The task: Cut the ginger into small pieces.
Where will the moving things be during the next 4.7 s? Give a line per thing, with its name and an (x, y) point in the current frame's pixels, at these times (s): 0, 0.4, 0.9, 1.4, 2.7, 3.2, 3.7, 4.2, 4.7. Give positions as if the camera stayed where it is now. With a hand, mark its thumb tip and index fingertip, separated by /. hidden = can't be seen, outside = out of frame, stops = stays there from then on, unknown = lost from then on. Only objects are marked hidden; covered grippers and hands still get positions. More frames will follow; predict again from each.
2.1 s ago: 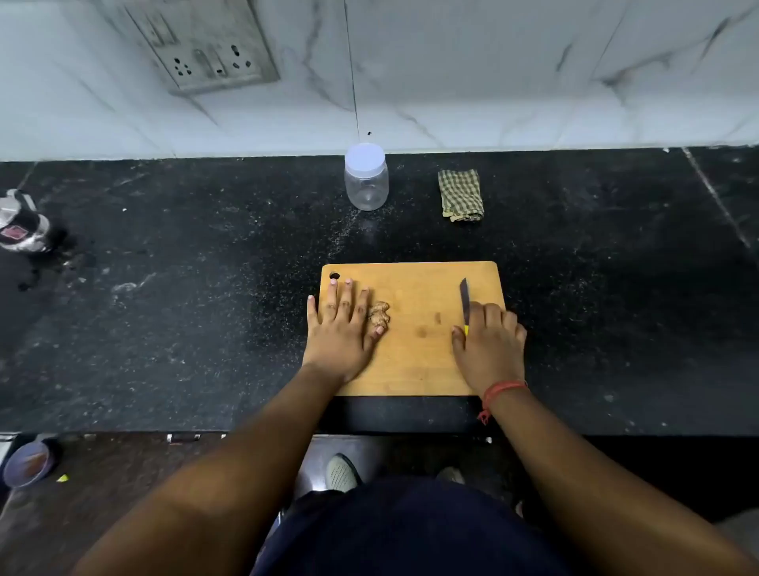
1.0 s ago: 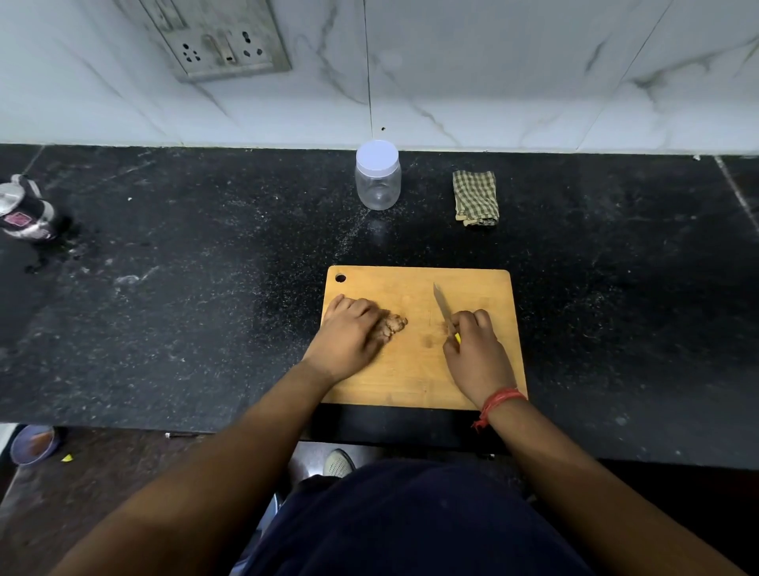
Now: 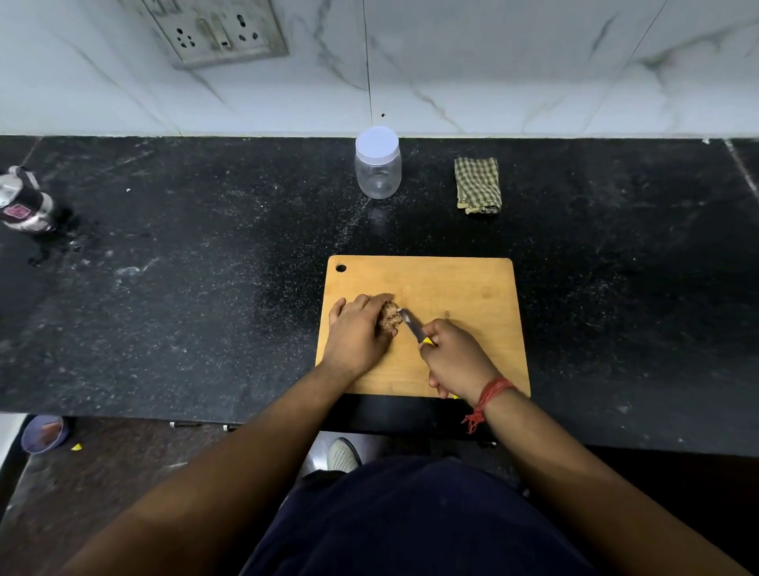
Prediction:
yellow-handled knife: (419, 331) (419, 330) (415, 327) (407, 323) (422, 331) (414, 334) (411, 334) (433, 342) (448, 336)
right hand: (424, 343)/(419, 332) (426, 343)/(423, 331) (423, 338)/(417, 330) (434, 349)/(416, 321) (429, 345)/(427, 338) (421, 351)/(420, 342) (428, 370)/(420, 351) (440, 365)/(442, 349) (451, 364)/(453, 348)

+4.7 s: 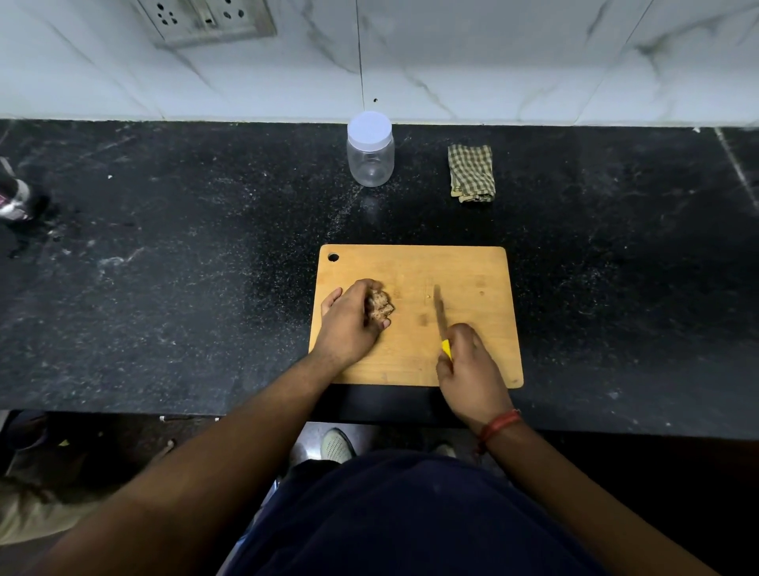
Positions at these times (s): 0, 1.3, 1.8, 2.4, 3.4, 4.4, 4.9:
yellow-handled knife: (442, 325) (468, 319) (449, 314) (427, 317) (394, 305) (391, 300) (404, 324)
left hand: (387, 322)/(381, 286) (393, 320)/(381, 286) (385, 327)/(371, 299) (387, 325)/(378, 306) stops
right hand: (445, 354)/(447, 337) (469, 346)/(472, 330) (454, 340)/(456, 323) (440, 331)/(440, 315) (408, 329)/(402, 312) (410, 321)/(402, 319) (427, 355)/(418, 344)

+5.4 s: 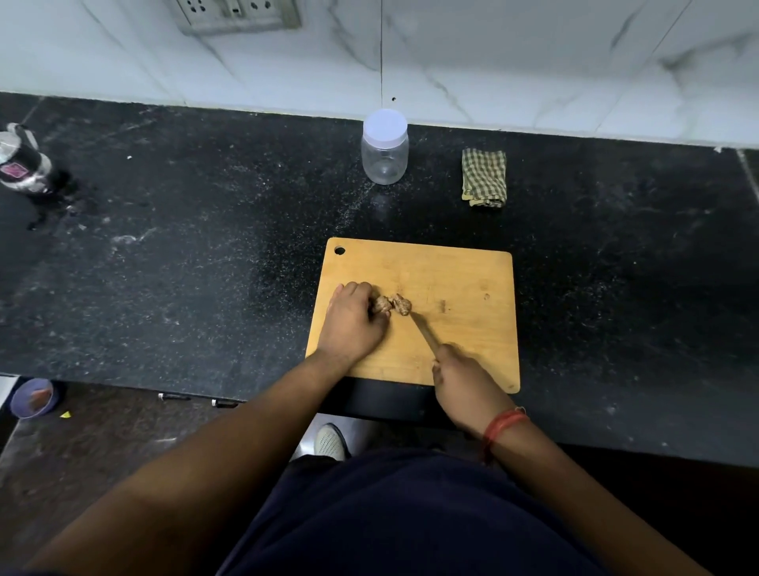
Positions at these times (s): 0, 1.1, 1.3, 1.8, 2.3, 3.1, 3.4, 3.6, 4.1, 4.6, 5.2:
yellow-handled knife: (427, 335) (410, 323) (401, 327) (404, 332) (408, 325) (468, 323) (462, 323) (455, 322) (449, 336) (420, 325) (464, 329)
knobby ginger root: (385, 305) (369, 292) (368, 292) (377, 297) (372, 296) (395, 307) (399, 311) (400, 312) (403, 309) (385, 297) (385, 298)
left hand: (383, 314)/(376, 302) (364, 299)/(357, 289) (363, 295)/(357, 286) (378, 308)/(369, 297) (372, 304)/(363, 294) (392, 318)/(384, 304) (394, 321)/(391, 304) (395, 322)/(389, 305) (399, 318)/(389, 303) (381, 303)/(371, 292) (381, 305)/(372, 293)
right hand: (435, 362)/(432, 346) (416, 338)/(420, 352) (405, 347)/(407, 347) (409, 353)/(412, 351) (413, 348)/(414, 340) (470, 343)/(468, 338) (466, 345)/(465, 340) (458, 343)/(458, 339) (455, 363)/(457, 348) (429, 345)/(426, 335) (467, 351)/(468, 342)

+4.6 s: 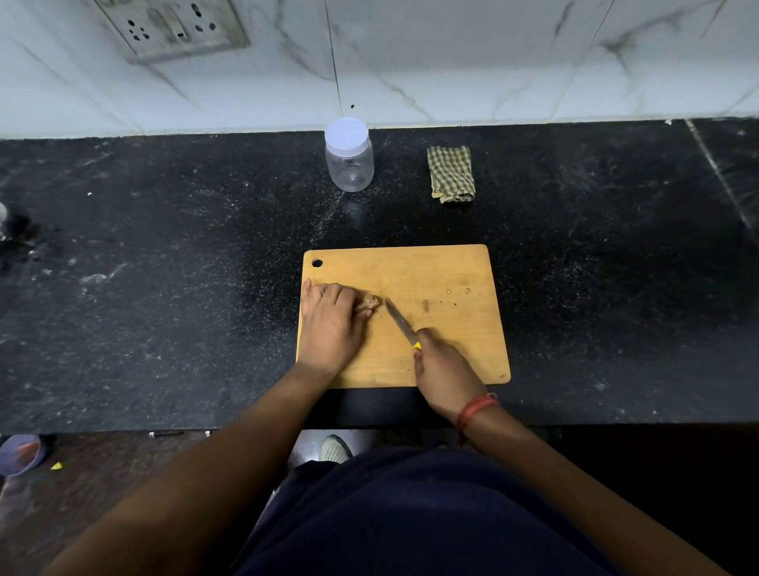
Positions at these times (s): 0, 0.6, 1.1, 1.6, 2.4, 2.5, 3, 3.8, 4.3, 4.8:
yellow-handled knife: (406, 328) (449, 326) (442, 313) (426, 321) (399, 317) (398, 317) (394, 309) (411, 342) (403, 322) (396, 317)
knobby ginger root: (368, 304) (368, 305) (387, 319) stops
left hand: (365, 311)/(353, 301) (364, 313)/(354, 302) (387, 331)/(375, 306) (386, 324)/(383, 309) (383, 325)/(379, 319) stops
right hand: (416, 347)/(413, 337) (454, 348)/(455, 338) (447, 335)/(446, 339) (431, 341)/(432, 334) (409, 343)/(407, 330) (409, 342)/(405, 330) (410, 345)/(408, 323) (434, 387)/(427, 361) (419, 358)/(414, 341) (412, 354)/(406, 330)

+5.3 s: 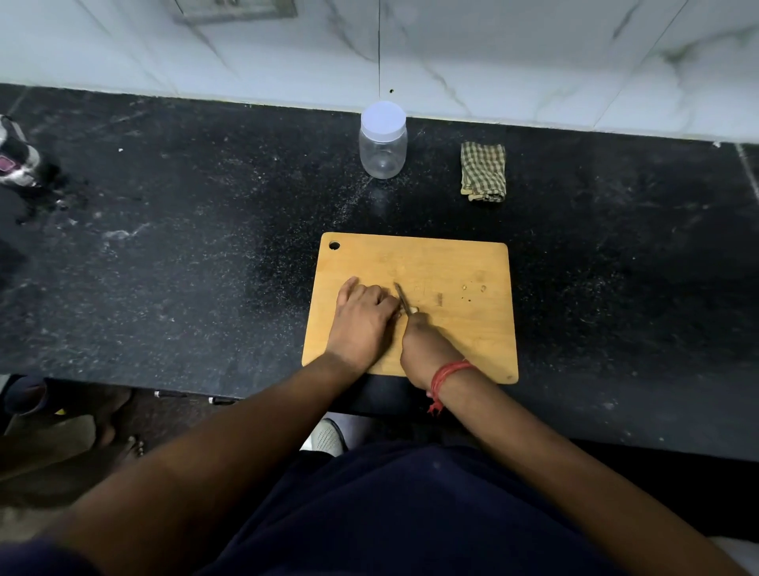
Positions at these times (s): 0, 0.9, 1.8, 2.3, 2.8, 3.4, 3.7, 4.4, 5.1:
yellow-handled knife: (404, 302) (421, 336) (432, 325) (410, 315) (403, 306) (417, 339) (426, 334) (405, 315) (400, 306)
right hand: (419, 350)/(420, 316) (441, 384)/(434, 358) (431, 344)/(431, 342) (419, 343)/(419, 329) (415, 346)/(411, 326) (437, 391)/(431, 361) (435, 371)/(430, 363) (420, 352)/(414, 337) (418, 350)/(414, 319)

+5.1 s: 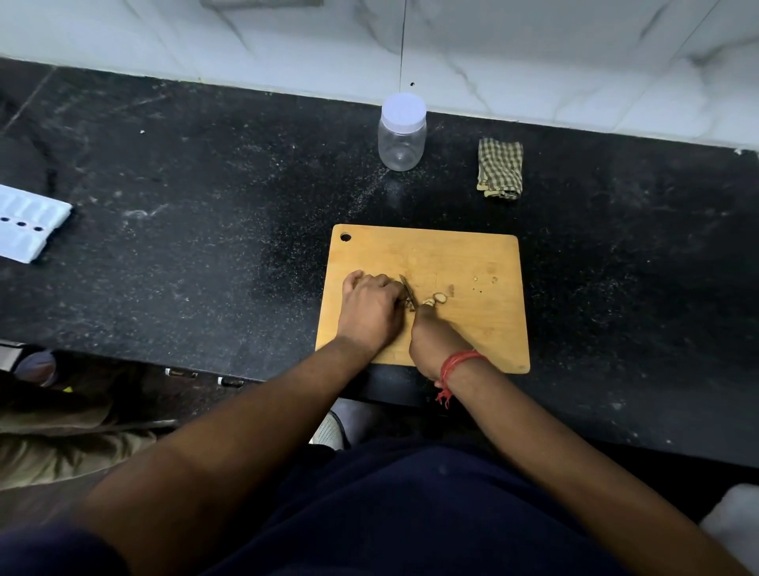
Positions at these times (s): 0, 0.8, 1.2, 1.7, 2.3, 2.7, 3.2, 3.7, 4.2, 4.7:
yellow-handled knife: (412, 296) (423, 310) (413, 306) (411, 296) (412, 303) (427, 303) (410, 296) stops
left hand: (393, 304)/(396, 304) (394, 301)/(398, 299) (394, 301)/(397, 301) (396, 293)/(397, 293) (391, 292)/(396, 298) (392, 291)/(396, 291) stops
right hand: (428, 340)/(425, 310) (437, 353)/(428, 321) (431, 346)/(419, 318) (431, 334)/(423, 316) (431, 350)/(425, 312) (440, 348)/(432, 316) (428, 336)/(418, 314) (425, 334)/(416, 310) (430, 333)/(421, 307) (432, 336)/(421, 314)

